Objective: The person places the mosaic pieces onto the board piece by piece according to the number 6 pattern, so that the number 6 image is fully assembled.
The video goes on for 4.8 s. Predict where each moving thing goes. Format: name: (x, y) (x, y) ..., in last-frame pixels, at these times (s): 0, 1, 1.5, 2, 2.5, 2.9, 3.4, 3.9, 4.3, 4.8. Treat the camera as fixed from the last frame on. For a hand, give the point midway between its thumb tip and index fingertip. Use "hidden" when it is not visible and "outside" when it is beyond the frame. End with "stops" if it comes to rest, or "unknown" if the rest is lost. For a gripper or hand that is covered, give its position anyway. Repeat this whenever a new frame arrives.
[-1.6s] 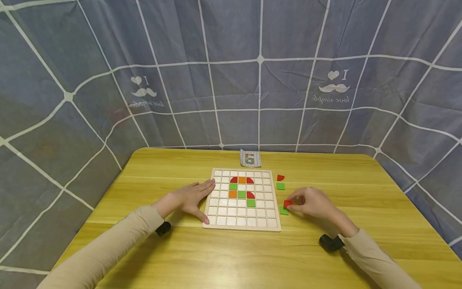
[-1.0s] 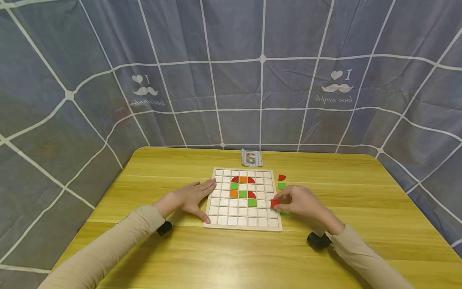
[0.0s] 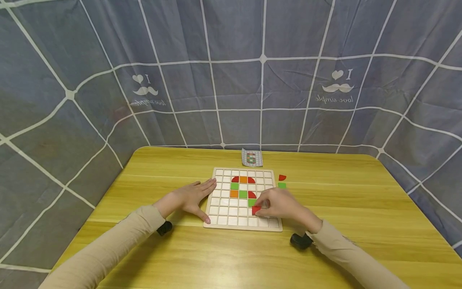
right hand: (253, 212) (250, 212) (250, 212) (251, 211) (256, 206) (267, 200) (281, 201) (284, 209) stops

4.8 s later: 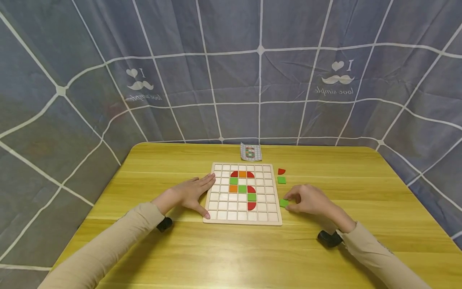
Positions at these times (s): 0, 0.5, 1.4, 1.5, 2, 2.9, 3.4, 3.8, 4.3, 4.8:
green square mosaic piece: (284, 203) (284, 200) (270, 195) (267, 196) (252, 199) (242, 205) stops
right hand: (283, 205) (284, 202) (269, 199) (266, 199) (252, 202) (241, 208) (242, 208) (242, 207) (252, 199) (271, 187)

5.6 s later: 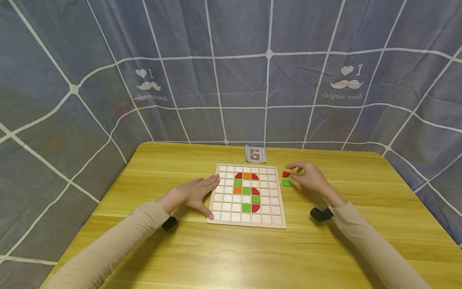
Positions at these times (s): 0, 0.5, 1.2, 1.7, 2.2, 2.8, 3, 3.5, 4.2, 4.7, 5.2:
red quarter-circle mosaic piece: (286, 174) (286, 174) (286, 175) (287, 177) (288, 176) (290, 176) (290, 176) (290, 177) (278, 184) (264, 186) (253, 190)
right hand: (286, 172) (284, 174) (285, 176) (286, 177) (288, 178) (290, 178) (290, 179) (289, 179) (277, 187) (264, 190) (252, 194)

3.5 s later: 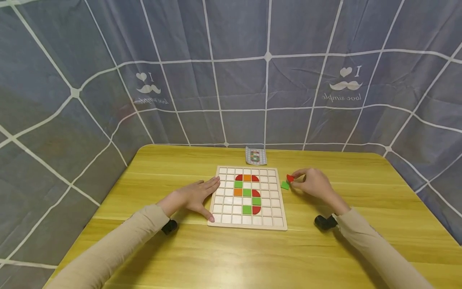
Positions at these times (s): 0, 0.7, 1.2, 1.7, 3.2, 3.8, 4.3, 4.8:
red quarter-circle mosaic piece: (290, 178) (278, 185) (265, 188) (253, 192) (237, 207) stops
right hand: (289, 181) (277, 188) (264, 191) (252, 195) (236, 210) (235, 211) (235, 211) (242, 205)

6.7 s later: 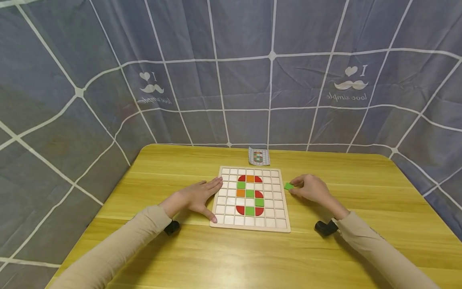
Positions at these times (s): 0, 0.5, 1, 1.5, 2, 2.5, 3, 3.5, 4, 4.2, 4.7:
green square mosaic piece: (289, 186) (289, 185) (279, 184) (267, 186) (256, 190) (248, 194) (244, 198) (242, 200) (241, 201) (240, 201) hidden
right hand: (288, 188) (288, 186) (277, 185) (265, 189) (254, 191) (246, 196) (242, 199) (240, 201) stops

